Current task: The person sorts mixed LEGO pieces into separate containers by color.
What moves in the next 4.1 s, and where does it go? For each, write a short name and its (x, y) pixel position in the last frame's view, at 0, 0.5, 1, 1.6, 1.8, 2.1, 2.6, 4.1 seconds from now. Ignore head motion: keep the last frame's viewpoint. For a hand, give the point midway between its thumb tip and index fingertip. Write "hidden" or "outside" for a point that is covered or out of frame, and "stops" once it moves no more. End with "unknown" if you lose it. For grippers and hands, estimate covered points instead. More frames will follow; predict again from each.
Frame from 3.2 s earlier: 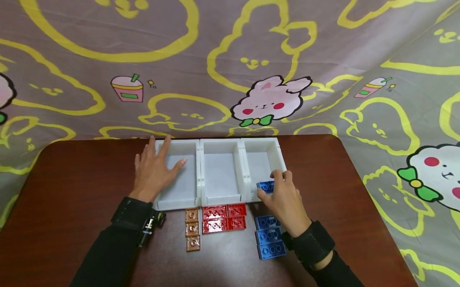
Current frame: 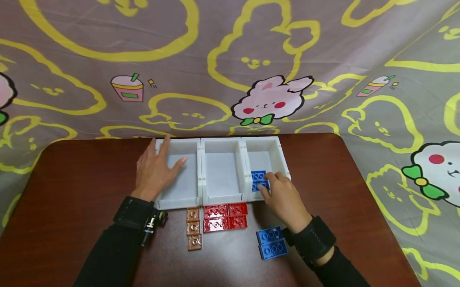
blue LEGO brick: (270, 234) (267, 234) (261, 220) (260, 219) (262, 209) (263, 173) (254, 165) (257, 167)
blue LEGO brick: (273, 250) (266, 252) (262, 234) (266, 234) (266, 234) (266, 234) (266, 234) (265, 217)
right hand: (257, 185) (263, 253) (261, 232) (254, 211) (254, 203) (255, 172) (249, 162) (257, 213)

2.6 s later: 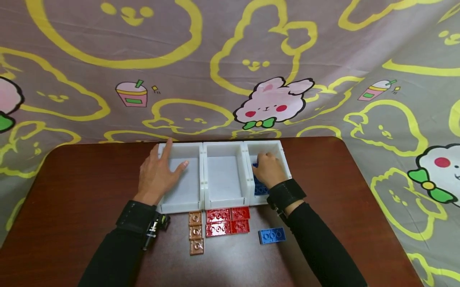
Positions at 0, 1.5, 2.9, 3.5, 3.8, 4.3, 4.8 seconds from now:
blue LEGO brick: (272, 236) (267, 218) (253, 160) (257, 160) stops
right hand: (251, 165) (259, 216) (250, 156) (274, 147) (269, 150) (267, 150) unknown

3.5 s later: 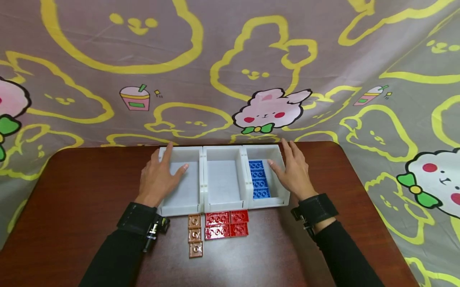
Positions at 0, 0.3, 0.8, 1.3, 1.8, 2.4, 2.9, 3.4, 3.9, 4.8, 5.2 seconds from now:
brown square LEGO brick: (194, 222) (194, 222) (194, 222) (194, 222) (193, 220) (192, 219) (194, 208) (196, 197) stops
brown square LEGO brick: (195, 235) (195, 235) (195, 235) (195, 235) (195, 235) (195, 235) (195, 235) (195, 235) (199, 237) (183, 189) (193, 183)
left hand: (175, 154) (175, 153) (175, 153) (175, 152) (195, 213) (199, 224) (191, 194) (194, 183) (198, 232) (185, 191) (188, 180)

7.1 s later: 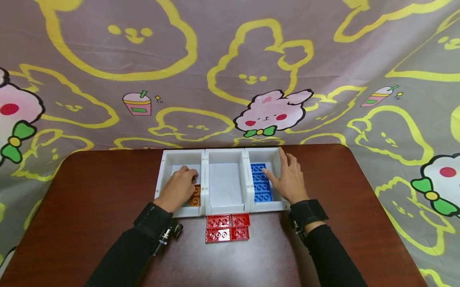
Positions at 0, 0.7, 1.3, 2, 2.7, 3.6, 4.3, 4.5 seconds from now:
long red LEGO brick: (218, 221) (218, 221) (218, 221) (218, 221) (212, 221) (221, 196) (217, 198) (218, 199)
left hand: (190, 177) (184, 161) (181, 159) (181, 158) unknown
right hand: (268, 160) (268, 160) (266, 160) (254, 171) (209, 227) (212, 200) (209, 192) (214, 192)

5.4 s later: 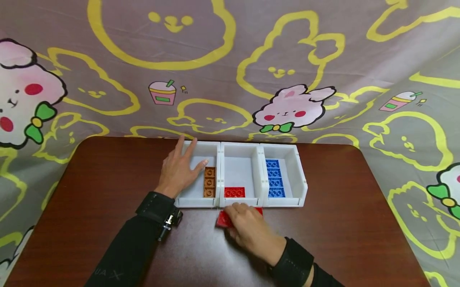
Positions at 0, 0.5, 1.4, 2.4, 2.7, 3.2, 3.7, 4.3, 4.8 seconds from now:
long red LEGO brick: (225, 220) (234, 178) (232, 182) (234, 182) (234, 182) (234, 182) (234, 182) (234, 179) (232, 178)
short red LEGO brick: (258, 211) (258, 211) (258, 211) (244, 219) (243, 210) (247, 192) stops
right hand: (224, 218) (233, 176) (232, 180) (239, 215) (236, 202) (235, 183) (240, 183) (241, 182) (234, 177)

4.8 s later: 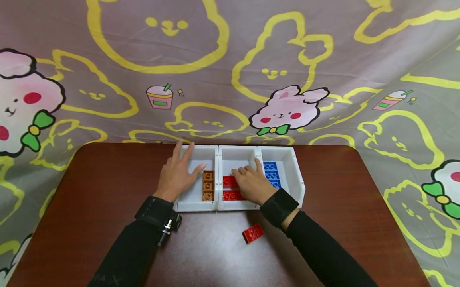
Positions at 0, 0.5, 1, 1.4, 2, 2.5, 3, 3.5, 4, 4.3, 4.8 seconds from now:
short red LEGO brick: (253, 234) (253, 234) (248, 237) (244, 205) hidden hidden (245, 180) stops
right hand: (232, 179) (229, 183) (238, 236) (232, 203) (237, 167) (239, 173) (237, 168) (278, 143) (278, 153) unknown

